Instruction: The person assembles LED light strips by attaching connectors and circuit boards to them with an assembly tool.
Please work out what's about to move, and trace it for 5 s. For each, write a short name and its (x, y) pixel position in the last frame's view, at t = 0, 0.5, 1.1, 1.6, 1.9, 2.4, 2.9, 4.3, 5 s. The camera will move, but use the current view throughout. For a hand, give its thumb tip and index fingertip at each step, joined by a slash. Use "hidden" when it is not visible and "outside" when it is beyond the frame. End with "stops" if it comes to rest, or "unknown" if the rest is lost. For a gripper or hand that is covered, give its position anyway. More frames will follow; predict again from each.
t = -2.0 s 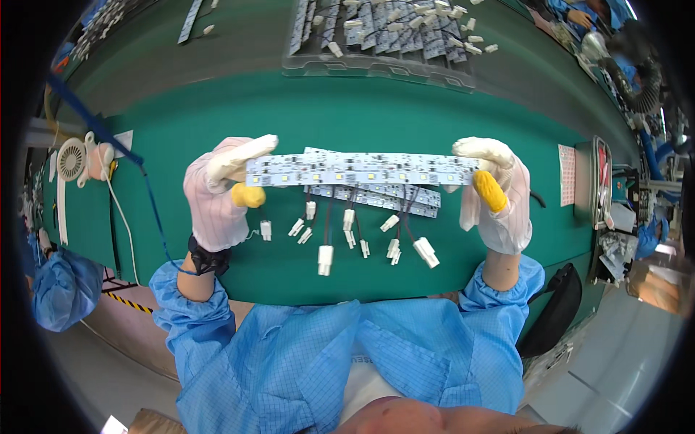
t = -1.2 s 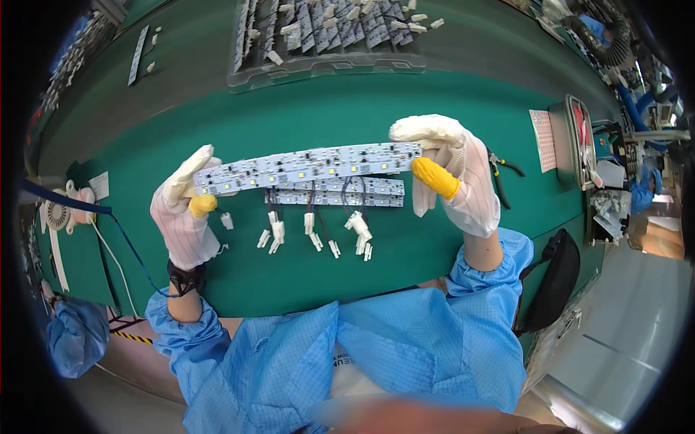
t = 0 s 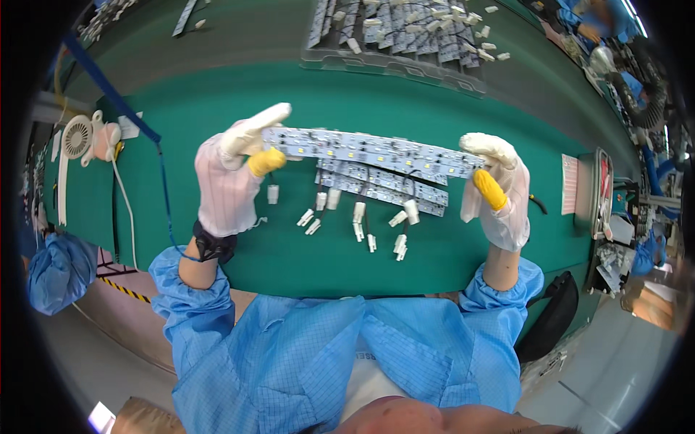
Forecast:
long white LED circuit strip with wired connectors: (376, 151) (371, 155) (374, 149) (357, 142) (261, 19) outside stops
left hand: (290, 152)/(283, 111) (278, 179)/(282, 122) (272, 140)/(269, 122) (255, 136)/(296, 122) (220, 75)/(216, 51) (266, 101)/(275, 74) (251, 45)/(271, 23) (323, 201)/(310, 146) (301, 187)/(297, 138)
right hand: (484, 179)/(466, 140) (471, 152)/(455, 131) (477, 166)/(451, 158) (473, 157)/(444, 133) (461, 160)/(441, 125) (420, 158)/(423, 140) (422, 158)/(425, 144) (485, 162)/(473, 136) (489, 181)/(474, 148)

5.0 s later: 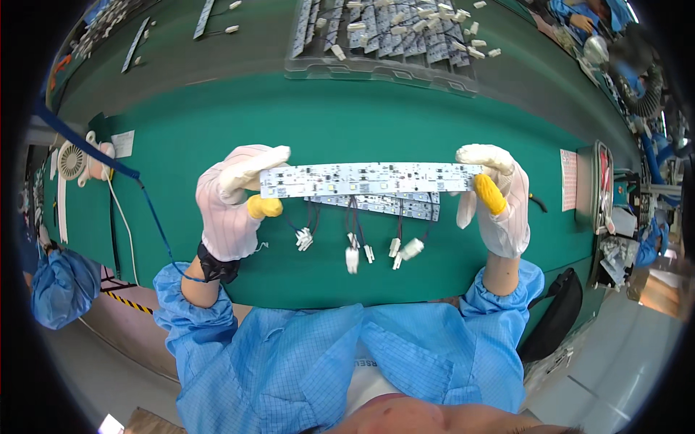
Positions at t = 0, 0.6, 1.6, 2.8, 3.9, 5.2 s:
long white LED circuit strip with wired connectors: (372, 178) (361, 161) (342, 131) (338, 127) (356, 157) (366, 158)
short white LED circuit board: hidden hidden hidden hidden (531, 63) (499, 48)
left hand: (290, 205)/(285, 154) (250, 164)/(263, 137) (249, 145)/(269, 117) (243, 139)/(265, 115) (304, 160)/(301, 141) (308, 159)/(317, 128)
right hand: (485, 188)/(468, 152) (465, 164)/(450, 135) (596, 105)/(590, 90) (560, 96)/(552, 81) (540, 83)/(533, 76) (498, 45)/(506, 37)

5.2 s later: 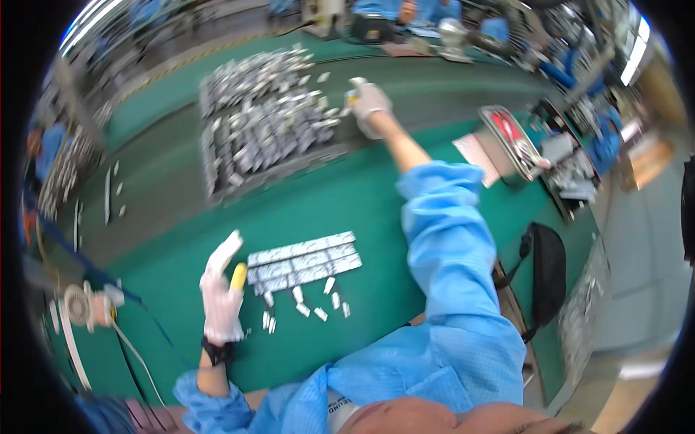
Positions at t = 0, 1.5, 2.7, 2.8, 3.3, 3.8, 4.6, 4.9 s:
short white LED circuit board: (351, 99) (257, 300) (285, 294) (281, 293) (542, 208) (607, 172) (588, 145) hidden
left hand: (238, 271)/(233, 247) (232, 311)/(259, 281) (279, 322)/(257, 286) (278, 320)/(254, 284) (254, 285)/(238, 251) (226, 267)/(223, 248) (231, 281)/(221, 248) (221, 286)/(216, 252)
right hand: (347, 97)/(351, 86) (289, 309)/(256, 256) (301, 301)/(285, 267) (295, 301)/(277, 269) (514, 67)/(517, 61) (607, 173)/(613, 173) (588, 144)/(591, 138) (481, 110)/(463, 86)

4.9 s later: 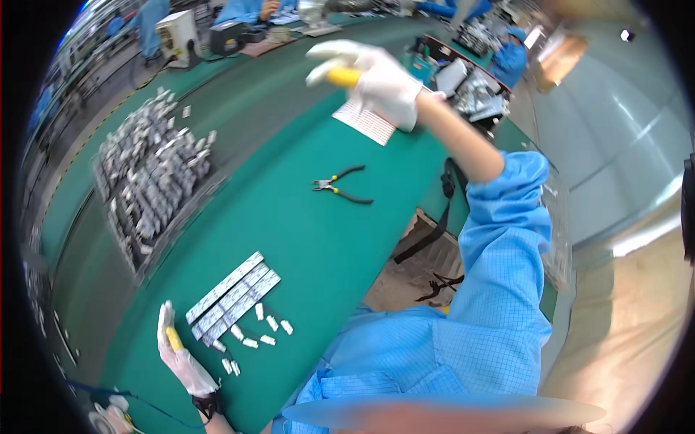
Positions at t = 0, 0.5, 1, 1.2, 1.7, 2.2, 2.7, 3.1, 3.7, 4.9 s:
long white LED circuit strip with wired connectors: (224, 286) (224, 286) (224, 286) (224, 286) (224, 286) (224, 286) (224, 286) (224, 286) (215, 285) (193, 256)
left hand: (177, 345)/(164, 315) (206, 346)/(200, 336) (225, 347)/(214, 343) (236, 356)/(225, 344) (210, 359)/(203, 343) (202, 355)/(189, 321) (204, 320)/(188, 296) (213, 326)/(194, 302) (199, 315)/(186, 294) (151, 341)/(143, 306)
right hand: (338, 74)/(316, 58) (197, 368)/(144, 309) (240, 403)/(171, 359) (250, 409)/(176, 370) (236, 401)/(165, 352) (201, 305)/(158, 278) (233, 276)/(214, 268) (237, 284)/(222, 276) (238, 272)/(224, 270) (223, 249)/(212, 242)

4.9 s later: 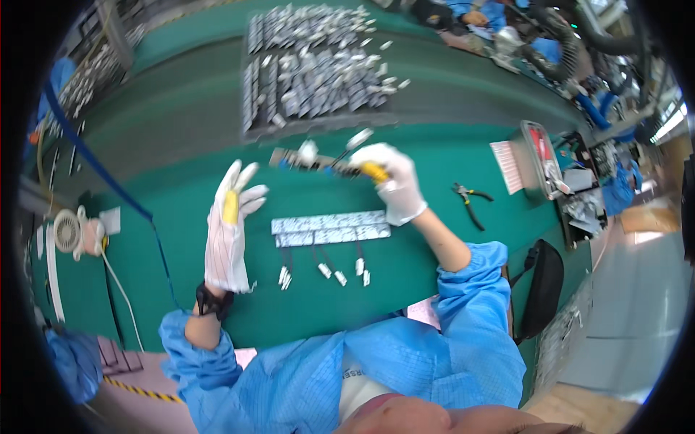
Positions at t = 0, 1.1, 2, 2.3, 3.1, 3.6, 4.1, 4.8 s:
long white LED circuit strip with wired connectors: (324, 164) (316, 186) (331, 186) (324, 187) (299, 195) (299, 194) (290, 186) (286, 189)
left hand: (231, 207)/(237, 169) (232, 214)/(219, 176) (235, 200)/(244, 181) (229, 198)/(236, 180) (212, 210)/(223, 190) (223, 217)/(226, 185) (208, 192)/(221, 179) (211, 198)/(223, 180)
right hand: (360, 180)/(354, 167) (350, 174)/(341, 164) (353, 169)/(343, 168) (352, 175)/(344, 160) (494, 110)/(510, 83) (478, 150)/(472, 137) (368, 185)/(360, 176) (461, 129)/(467, 109)

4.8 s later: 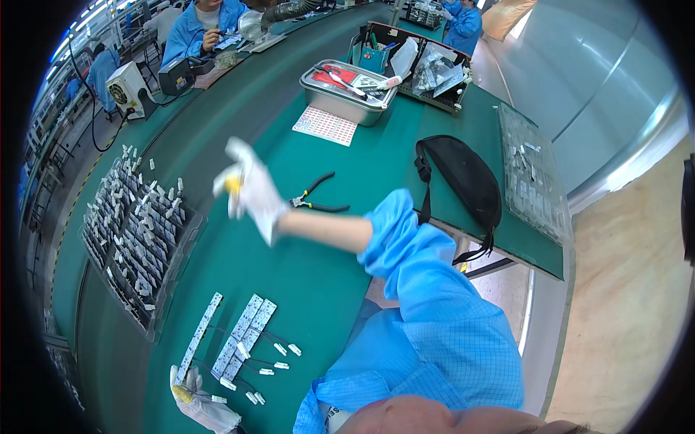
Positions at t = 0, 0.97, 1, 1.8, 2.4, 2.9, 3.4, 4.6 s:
left hand: (175, 382)/(173, 362) (160, 372)/(159, 357) (160, 370)/(159, 355) (172, 388)/(164, 366) (173, 390)/(165, 366) (175, 386)/(170, 366) (176, 372)/(170, 358) (169, 381)/(166, 364)
right hand: (240, 170)/(235, 145) (197, 253)/(176, 240) (201, 254)/(181, 241) (206, 291)/(203, 298) (204, 281)/(187, 276) (210, 298)/(199, 293) (216, 297)/(206, 294) (220, 305)/(202, 298)

